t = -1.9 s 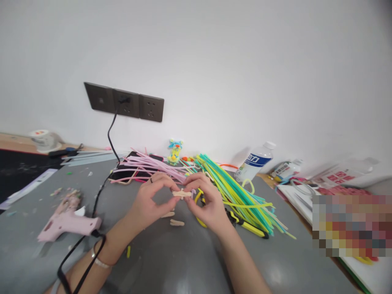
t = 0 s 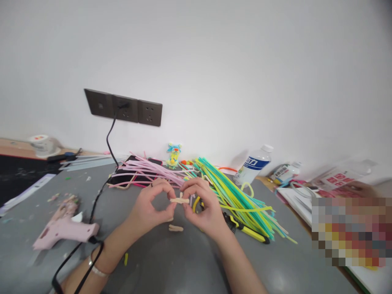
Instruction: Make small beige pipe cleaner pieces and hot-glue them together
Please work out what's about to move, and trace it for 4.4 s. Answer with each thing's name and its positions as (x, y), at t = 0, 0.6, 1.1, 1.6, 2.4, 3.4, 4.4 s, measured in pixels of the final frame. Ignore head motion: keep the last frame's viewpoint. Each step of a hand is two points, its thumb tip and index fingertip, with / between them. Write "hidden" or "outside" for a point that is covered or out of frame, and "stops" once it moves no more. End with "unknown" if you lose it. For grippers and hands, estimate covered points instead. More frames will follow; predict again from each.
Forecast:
beige pipe cleaner piece: (179, 200) (179, 200) (179, 193) (175, 191) (175, 190) (178, 192) (178, 192)
left hand: (171, 200)/(172, 203) (171, 200)/(172, 202) (174, 195)/(176, 193) (171, 193)/(171, 194) (171, 191)/(172, 190) (174, 195)/(175, 194) (172, 193)/(172, 195)
right hand: (186, 203)/(184, 203) (185, 203)/(183, 202) (184, 195)/(183, 196) (187, 196)/(184, 175) (190, 187)/(189, 179) (182, 193)/(182, 193) (183, 194)/(182, 194)

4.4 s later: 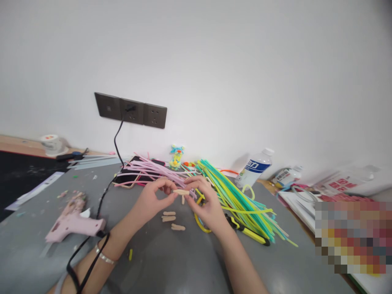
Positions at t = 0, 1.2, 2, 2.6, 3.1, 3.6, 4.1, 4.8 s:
beige pipe cleaner piece: (181, 192) (182, 194) (181, 193) (177, 185) (178, 187) (182, 193) (173, 184) (169, 178)
pink hot glue gun: (73, 221) (73, 221) (73, 221) (73, 221) (69, 223) (68, 214) (194, 188) (206, 196)
left hand: (175, 193)/(175, 194) (174, 195)/(175, 197) (178, 195)/(179, 192) (171, 186)/(173, 185) (173, 188)/(175, 188) (178, 196)/(180, 194) (173, 184)/(171, 180) (166, 179)/(165, 179)
right hand: (186, 194)/(185, 193) (187, 197)/(185, 197) (186, 194)/(185, 195) (204, 186)/(205, 179) (70, 241)/(90, 213) (75, 228)/(83, 209) (189, 200)/(177, 214) (207, 200)/(190, 205)

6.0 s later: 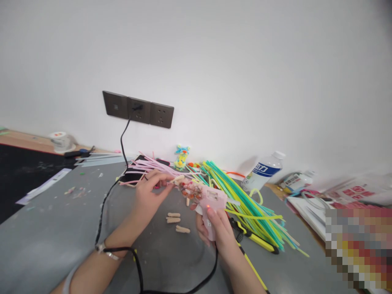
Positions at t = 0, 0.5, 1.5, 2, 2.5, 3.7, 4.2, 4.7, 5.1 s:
right hand: (207, 207)/(191, 212) (207, 207)/(192, 214) (209, 203)/(195, 208) (209, 202)/(197, 207) (210, 204)/(195, 206) (208, 206)/(197, 210) (211, 204)/(199, 210) (209, 204)/(197, 212) (212, 203)/(198, 206)

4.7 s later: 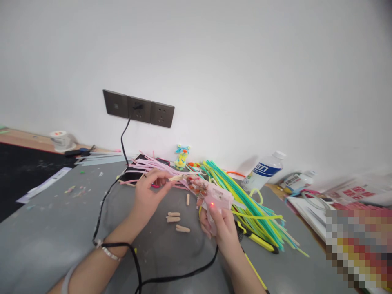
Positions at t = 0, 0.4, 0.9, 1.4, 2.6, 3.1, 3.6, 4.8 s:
pink hot glue gun: (214, 197) (216, 197) (212, 200) (212, 199) (214, 197) (174, 193) (100, 185) (46, 236)

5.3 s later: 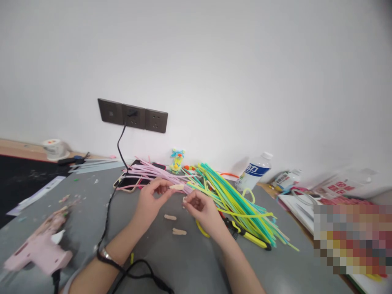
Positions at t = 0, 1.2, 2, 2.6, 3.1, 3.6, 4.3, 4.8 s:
beige pipe cleaner piece: (177, 187) (179, 189) (183, 196) (183, 197) (182, 196) (182, 196) (185, 200) (185, 201)
beige pipe cleaner piece: (186, 200) (196, 188) (189, 193) (186, 196) (185, 195) (184, 195) (186, 197) (186, 198)
left hand: (173, 189)/(173, 190) (175, 191)/(174, 191) (180, 196)/(178, 196) (181, 198)/(179, 197) (182, 196)/(179, 197) (181, 196)/(178, 197) (179, 198)/(180, 198) (178, 199)/(179, 199)
right hand: (182, 203)/(187, 205) (200, 190)/(202, 188) (195, 195)/(196, 196) (192, 196)/(193, 199) (192, 196)/(191, 200) (189, 196)/(190, 200) (188, 203)/(184, 195) (192, 201)/(185, 199)

